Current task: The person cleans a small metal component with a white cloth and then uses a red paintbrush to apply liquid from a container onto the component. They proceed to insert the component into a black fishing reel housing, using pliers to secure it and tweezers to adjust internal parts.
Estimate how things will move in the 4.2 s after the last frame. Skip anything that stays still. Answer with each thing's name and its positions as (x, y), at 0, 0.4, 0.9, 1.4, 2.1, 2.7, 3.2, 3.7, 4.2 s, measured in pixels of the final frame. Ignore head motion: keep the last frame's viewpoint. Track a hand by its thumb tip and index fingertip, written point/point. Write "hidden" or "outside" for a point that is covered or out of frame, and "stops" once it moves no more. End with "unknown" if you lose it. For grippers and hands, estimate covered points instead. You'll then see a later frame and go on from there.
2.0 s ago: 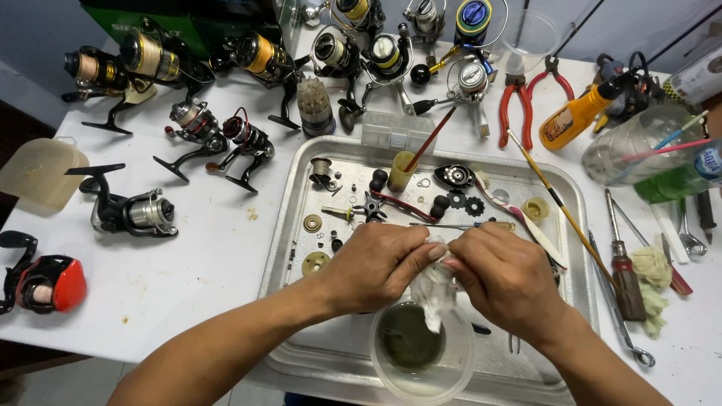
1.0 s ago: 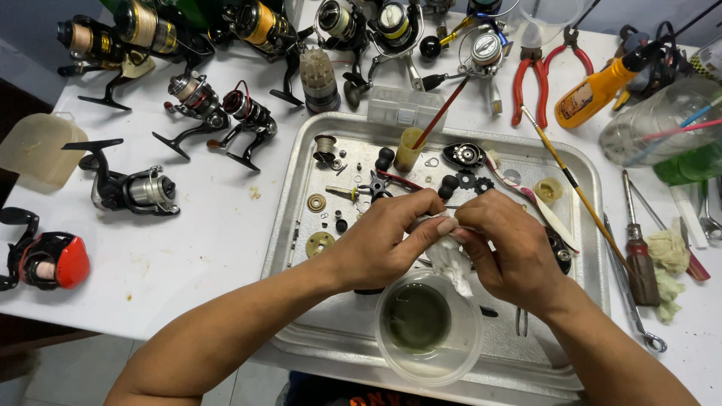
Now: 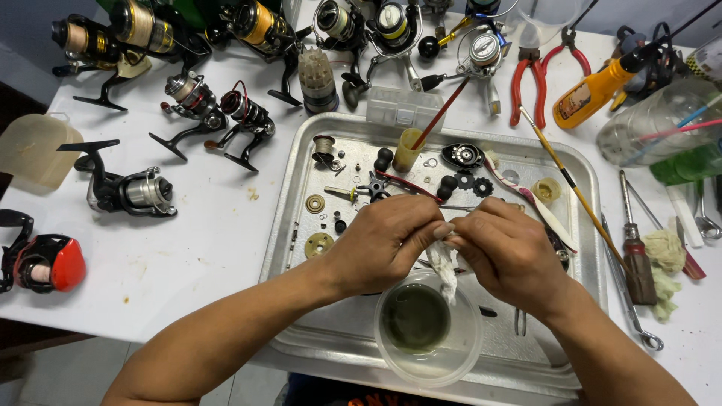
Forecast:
white cloth: (442, 264) (418, 181) (413, 184) (412, 190) (420, 198) (430, 266) (440, 272) (454, 271) (418, 266)
clear plastic tub of greenish solvent: (429, 327) (429, 327) (493, 281) (540, 165) (537, 175) stops
left hand: (445, 224)/(441, 232) (383, 162)/(381, 186) (379, 159)/(375, 185) (382, 165)/(382, 187) (393, 173)/(391, 194) (426, 221)/(398, 239) (431, 233)/(441, 216) (428, 234)/(426, 222) (428, 226)/(417, 225)
right hand: (455, 235)/(446, 231) (457, 302)/(460, 262) (514, 251)/(507, 256) (563, 148)/(564, 169) (559, 160)/(569, 174) (432, 239)/(436, 229) (450, 228)/(435, 244) (459, 221)/(448, 222) (448, 236)/(451, 229)

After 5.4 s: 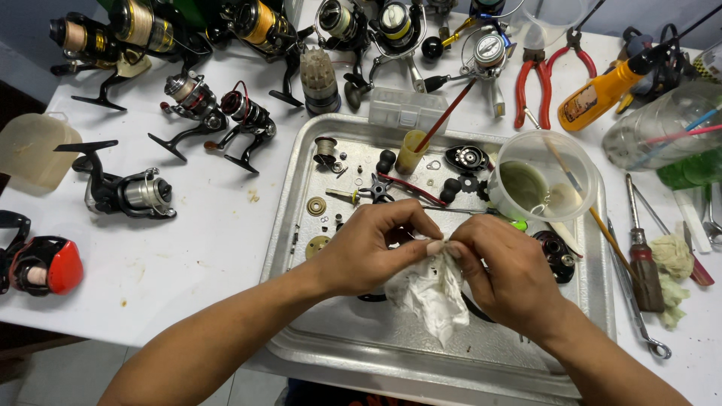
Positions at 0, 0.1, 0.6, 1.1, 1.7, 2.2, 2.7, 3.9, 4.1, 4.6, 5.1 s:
white cloth: (431, 293) (424, 287) (417, 257) (393, 222) (449, 328) (449, 328) (453, 325) (477, 262) (476, 252) (494, 254) (473, 273)
small metal worm shaft: (442, 238) (442, 238) (455, 223) (507, 212) (482, 251) (465, 262) (457, 294) hidden hidden hidden hidden
left hand: (438, 246)/(440, 238) (429, 239)/(429, 232) (422, 213)/(422, 203) (382, 179)/(390, 164) (450, 259)/(464, 249) (454, 273)/(443, 221) (463, 323)/(462, 269) (469, 306)/(468, 285) (470, 292)/(437, 275) (451, 268)/(451, 243) (446, 271)/(449, 249)
right hand: (451, 241)/(448, 251) (449, 241)/(446, 241) (463, 226)/(459, 225) (524, 216)/(523, 215) (507, 256)/(502, 251) (472, 266)/(469, 240) (457, 349)/(506, 343) (479, 281)/(483, 284) (499, 268)/(482, 237) (471, 279)/(472, 258) (462, 283)/(483, 283)

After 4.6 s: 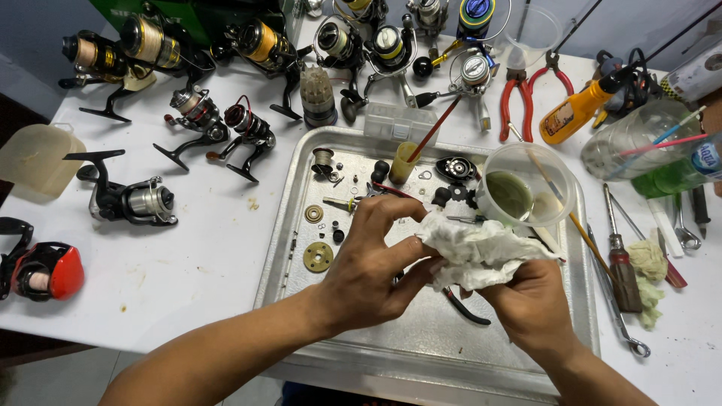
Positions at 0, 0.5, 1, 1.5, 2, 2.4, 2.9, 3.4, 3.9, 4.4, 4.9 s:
white cloth: (479, 253) (460, 269) (470, 271) (462, 275) (498, 266) (477, 327) (421, 338) (421, 338) (421, 338) (470, 338) (473, 341)
small metal worm shaft: hidden hidden hidden hidden hidden (452, 265) (445, 267) (433, 289) (435, 277) (388, 200) (385, 201)
left hand: (441, 265)/(440, 242) (436, 267)/(439, 248) (434, 265)/(421, 260) (430, 255)/(426, 257) (437, 268)/(436, 262) (433, 263)/(436, 253) (432, 271)/(429, 263) (424, 309)/(445, 269) (429, 305)/(447, 260) (392, 231)/(390, 178) (386, 227)/(390, 181)
right hand: (460, 278)/(461, 259) (452, 280)/(471, 280) (477, 277)/(469, 262) (466, 280)/(466, 261) (509, 306)/(504, 316) (495, 349)/(494, 354) (456, 280)/(460, 255) (457, 276)/(439, 265) (449, 296)/(461, 262) (482, 357)/(479, 331) (431, 149)/(437, 118)

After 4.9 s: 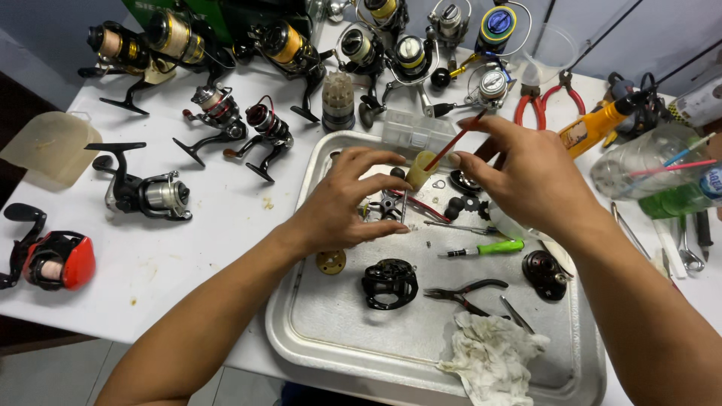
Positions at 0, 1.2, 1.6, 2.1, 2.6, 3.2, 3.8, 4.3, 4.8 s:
small metal worm shaft: (404, 208) (410, 206) (410, 213) (425, 239) stops
red paintbrush: (453, 141) (463, 117) (581, 165) (560, 261) (555, 280) (552, 270) (553, 266) (556, 257) (554, 264)
left hand: (403, 233)/(409, 188) (411, 228)/(411, 186) (413, 239)/(412, 194) (427, 262)/(432, 212) (426, 267)/(431, 216) stops
right hand: (454, 159)/(460, 129) (455, 120)/(456, 119) (595, 156)/(597, 157) (559, 263)/(569, 253) (550, 281)/(549, 269) (549, 275)/(543, 264) (557, 271)/(554, 260) (558, 260)/(551, 250) (554, 269)/(548, 254)

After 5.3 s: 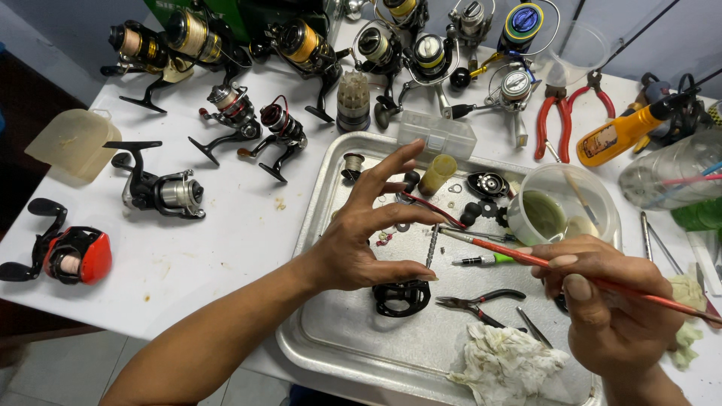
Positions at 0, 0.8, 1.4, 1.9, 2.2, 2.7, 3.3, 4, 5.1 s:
small metal worm shaft: (432, 247) (425, 240) (424, 242) (424, 242) (427, 248) (447, 268) (459, 284) (446, 263) (420, 243)
red paintbrush: (578, 275) (570, 293) (569, 280) (570, 276) (538, 249) (571, 248) (511, 240) (527, 235) (560, 222)
left hand: (432, 276)/(440, 221) (418, 270)/(433, 214) (415, 275)/(432, 218) (417, 274)/(434, 219) (422, 282)/(432, 225) (451, 295)/(457, 243) (456, 315)/(466, 254) (455, 287)/(454, 233) (417, 279)/(428, 215)
right hand: (574, 278)/(564, 263) (581, 301)/(560, 286) (586, 290)/(570, 274) (588, 285)/(579, 273) (558, 249)/(547, 245) (557, 247)/(519, 255) (477, 277)/(463, 259) (502, 237)/(468, 241) (611, 207)/(548, 220)

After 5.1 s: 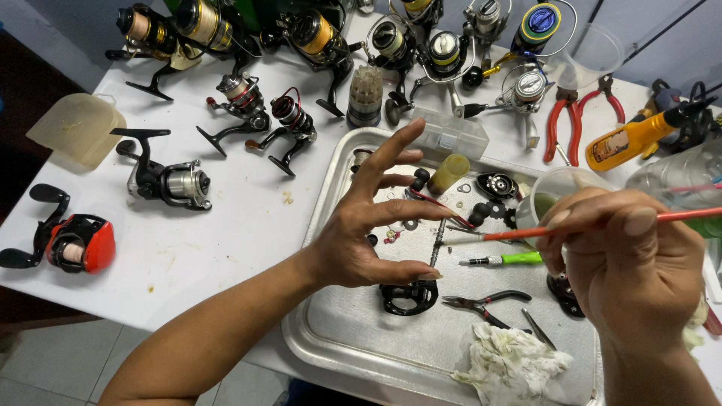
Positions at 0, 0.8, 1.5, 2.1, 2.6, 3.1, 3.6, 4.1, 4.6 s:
small metal worm shaft: (438, 242) (429, 229) (427, 231) (425, 237) (425, 240) (418, 218) (413, 212) (414, 211) (419, 206)
red paintbrush: (581, 227) (575, 298) (559, 312) (565, 321) (565, 323) (571, 150) (494, 129) (491, 128) (579, 98)
left hand: (433, 279)/(447, 215) (413, 259)/(439, 209) (410, 259)/(437, 211) (408, 268)/(440, 219) (403, 268)/(440, 224) (408, 242)/(433, 202) (402, 237)/(422, 198) (402, 238)/(422, 197) (412, 233)/(424, 194)
right hand: (637, 214)/(567, 225) (628, 341)/(545, 287) (613, 352)/(543, 301) (621, 358)/(550, 308) (620, 363)/(548, 311) (531, 146)/(519, 148) (474, 126)/(476, 143) (466, 130)/(467, 147) (562, 82)/(538, 107)

